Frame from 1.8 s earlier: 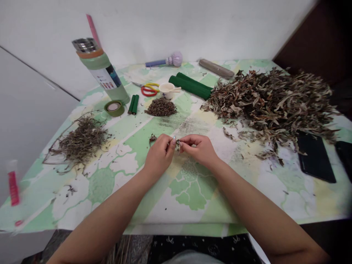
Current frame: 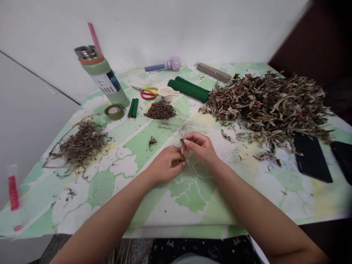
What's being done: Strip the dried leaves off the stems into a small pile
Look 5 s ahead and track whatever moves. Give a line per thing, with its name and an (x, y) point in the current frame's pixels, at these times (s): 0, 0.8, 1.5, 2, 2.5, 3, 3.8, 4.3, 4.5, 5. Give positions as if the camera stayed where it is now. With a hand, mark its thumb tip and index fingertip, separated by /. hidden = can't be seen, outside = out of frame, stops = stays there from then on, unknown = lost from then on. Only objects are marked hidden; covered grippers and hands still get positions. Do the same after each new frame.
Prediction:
small dried leaf sprig: (182, 142) (182, 139) (175, 145) stops
left hand: (182, 163)/(185, 167) (174, 142)/(176, 140) (174, 143)/(175, 144) (172, 141)/(172, 143) (174, 143)/(173, 145) stops
right hand: (185, 141)/(184, 143) (185, 139)/(183, 140) (179, 146)/(177, 148) (180, 145)/(178, 146) (179, 144)/(178, 144) (178, 146)/(178, 146) (178, 147)/(179, 147) (178, 148)/(179, 148) (177, 149)/(177, 149) (179, 145)/(178, 145)

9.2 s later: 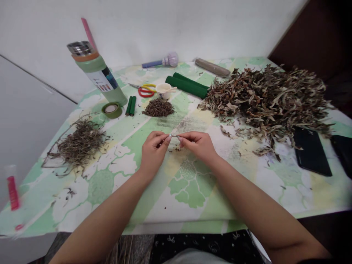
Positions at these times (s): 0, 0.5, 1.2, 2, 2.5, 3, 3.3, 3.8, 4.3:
left hand: (171, 138)/(173, 138) (173, 140)/(175, 138) (170, 141)/(171, 140) (169, 137)/(170, 139) (174, 138)/(174, 143) (175, 140)/(174, 149) (176, 140)/(178, 146) (171, 137)/(173, 148) (171, 137)/(174, 138)
right hand: (179, 139)/(176, 139) (177, 140)/(175, 142) (176, 140)/(175, 144) (180, 136)/(176, 137) (178, 139)/(178, 139) (179, 139)/(183, 147) (181, 137)/(185, 145) (177, 137)/(179, 149) (179, 134)/(180, 144)

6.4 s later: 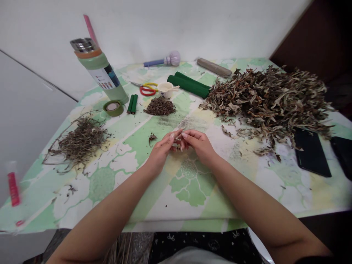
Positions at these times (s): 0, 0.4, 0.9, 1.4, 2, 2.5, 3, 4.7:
left hand: (174, 135)/(183, 131) (173, 133)/(176, 142) (175, 136)/(177, 139) (175, 137)/(176, 137) (174, 139)/(177, 136) (177, 146)/(179, 142) (176, 144)/(179, 139) unknown
right hand: (182, 134)/(180, 139) (185, 132)/(182, 137) (186, 132)/(182, 137) (187, 132)/(183, 137) (183, 142)/(183, 147) (182, 144)/(182, 149) (182, 144)/(183, 149) (77, 113)/(89, 115)

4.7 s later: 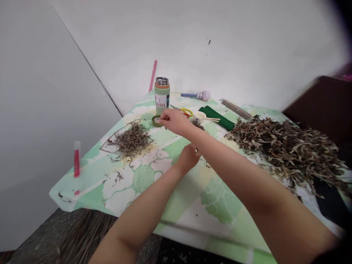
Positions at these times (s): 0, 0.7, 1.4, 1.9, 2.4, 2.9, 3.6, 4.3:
small dried leaf sprig: hidden (218, 158) (214, 162) stops
right hand: (158, 122)/(163, 124) (222, 155)/(222, 166) (218, 160)/(219, 172) (218, 160)/(218, 170) (218, 158)/(218, 167) (213, 162)/(214, 170) (212, 161)/(213, 169) (215, 160)/(215, 169)

